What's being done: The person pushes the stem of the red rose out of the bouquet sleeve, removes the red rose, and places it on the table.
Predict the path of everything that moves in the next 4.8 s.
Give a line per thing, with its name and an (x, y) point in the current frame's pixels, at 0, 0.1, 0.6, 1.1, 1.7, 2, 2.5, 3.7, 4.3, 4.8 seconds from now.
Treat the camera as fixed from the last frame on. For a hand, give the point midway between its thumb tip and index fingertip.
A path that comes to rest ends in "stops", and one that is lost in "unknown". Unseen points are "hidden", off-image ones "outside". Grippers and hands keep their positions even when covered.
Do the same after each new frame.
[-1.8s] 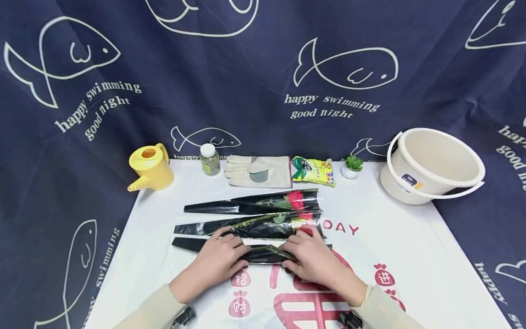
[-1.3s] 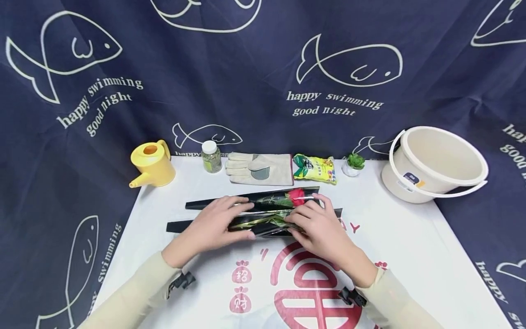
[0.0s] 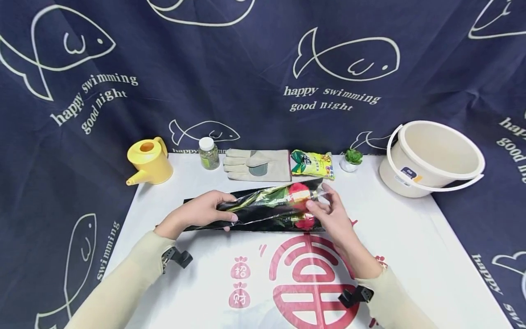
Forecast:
black and gold bouquet sleeve: (251, 208) (253, 207) (265, 207) (264, 203) (271, 206) (273, 205) (278, 202) (275, 198) (279, 198) (280, 197)
red rose with green stem: (278, 196) (280, 191) (291, 193) (300, 189) (306, 190) (308, 190) (313, 185) (326, 181) (330, 183) (328, 177)
left hand: (243, 216) (246, 214) (256, 216) (252, 212) (261, 213) (270, 210) (275, 211) (257, 211) (269, 207) (267, 203)
right hand: (325, 191) (327, 190) (299, 192) (308, 188) (300, 196) (290, 200) (298, 196) (319, 185) (307, 192) (312, 184)

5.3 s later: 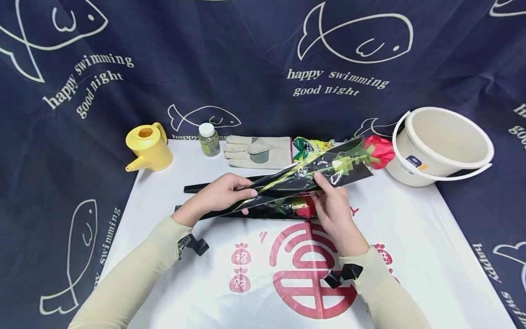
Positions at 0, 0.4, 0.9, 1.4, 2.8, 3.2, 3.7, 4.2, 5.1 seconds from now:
black and gold bouquet sleeve: (281, 185) (282, 186) (278, 190) (275, 192) (271, 194) (258, 196) (255, 197) (256, 204) (248, 228)
red rose with green stem: (338, 166) (340, 169) (341, 171) (341, 177) (332, 181) (315, 180) (313, 188) (319, 188) (386, 192)
left hand: (261, 197) (263, 195) (272, 195) (274, 196) (260, 202) (244, 203) (245, 206) (243, 215) (222, 230)
right hand: (324, 171) (312, 179) (298, 181) (293, 184) (302, 191) (341, 183) (344, 178) (349, 174) (409, 161)

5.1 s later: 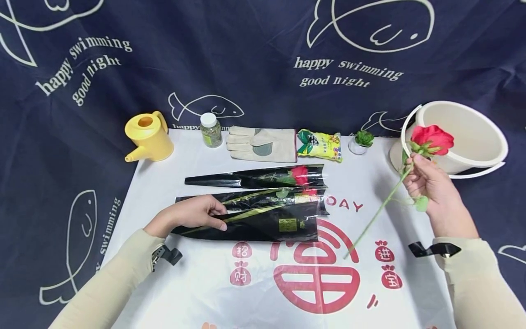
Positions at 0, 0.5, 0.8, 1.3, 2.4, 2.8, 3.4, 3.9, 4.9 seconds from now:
black and gold bouquet sleeve: (251, 224) (246, 226) (248, 228) (252, 232) (261, 241) (259, 248) (261, 252) stops
red rose with green stem: (394, 190) (403, 210) (401, 213) (396, 219) (387, 216) stops
left hand: (224, 226) (223, 228) (224, 229) (227, 230) (244, 238) (236, 236) (239, 224) (252, 200) (250, 194)
right hand: (420, 158) (403, 178) (398, 182) (388, 190) (310, 229) (308, 234) (307, 226) (291, 201) (295, 196)

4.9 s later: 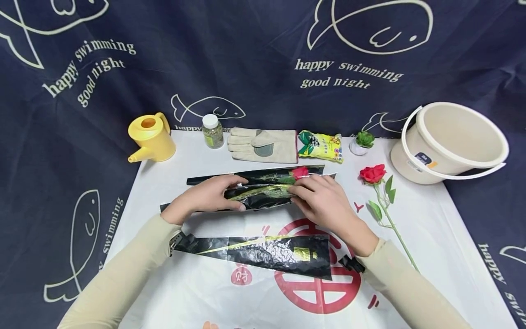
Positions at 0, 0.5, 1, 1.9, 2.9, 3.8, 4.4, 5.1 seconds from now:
black and gold bouquet sleeve: (258, 196) (256, 194) (257, 181) (264, 182) (271, 182) stops
red rose with green stem: (281, 194) (283, 189) (288, 170) (296, 167) (306, 166) (319, 169) (327, 168) (328, 171)
left hand: (251, 194) (245, 195) (245, 187) (254, 190) (260, 189) (258, 185) (255, 185) (261, 185)
right hand: (296, 196) (300, 193) (298, 198) (311, 171) (298, 179) (306, 174) (316, 176) (292, 178)

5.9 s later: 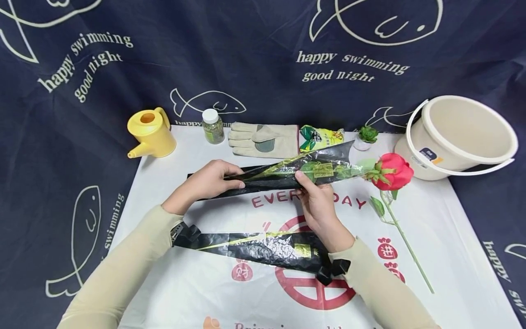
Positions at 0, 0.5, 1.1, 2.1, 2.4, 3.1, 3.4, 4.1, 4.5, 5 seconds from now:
black and gold bouquet sleeve: (271, 176) (276, 178) (269, 177) (262, 181) (260, 182) (256, 190) (248, 202) (247, 214) (247, 216) (249, 218)
red rose with green stem: (343, 172) (335, 169) (321, 169) (305, 175) (309, 178) (334, 171) (354, 173) (373, 207) (372, 210) (369, 213)
left hand: (251, 184) (268, 189) (258, 185) (251, 188) (253, 190) (244, 198) (239, 204) (241, 214) (243, 215) (246, 216)
right hand: (306, 171) (296, 173) (303, 182) (337, 178) (338, 181) (361, 164) (383, 155) (372, 179) (373, 185) (369, 189)

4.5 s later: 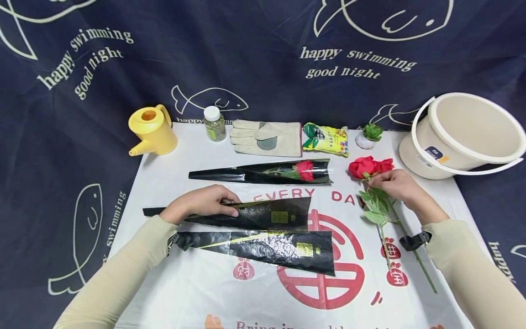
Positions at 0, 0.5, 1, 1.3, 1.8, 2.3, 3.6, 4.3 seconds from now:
black and gold bouquet sleeve: (249, 215) (251, 217) (254, 215) (262, 212) (260, 205) (258, 211) stops
red rose with green stem: (377, 212) (374, 214) (369, 200) stops
left hand: (245, 214) (247, 216) (251, 215) (259, 211) (246, 198) (241, 201) (259, 172) (252, 171)
right hand: (377, 184) (373, 188) (379, 175) (331, 185) (324, 192) (319, 201) (296, 173) (292, 175)

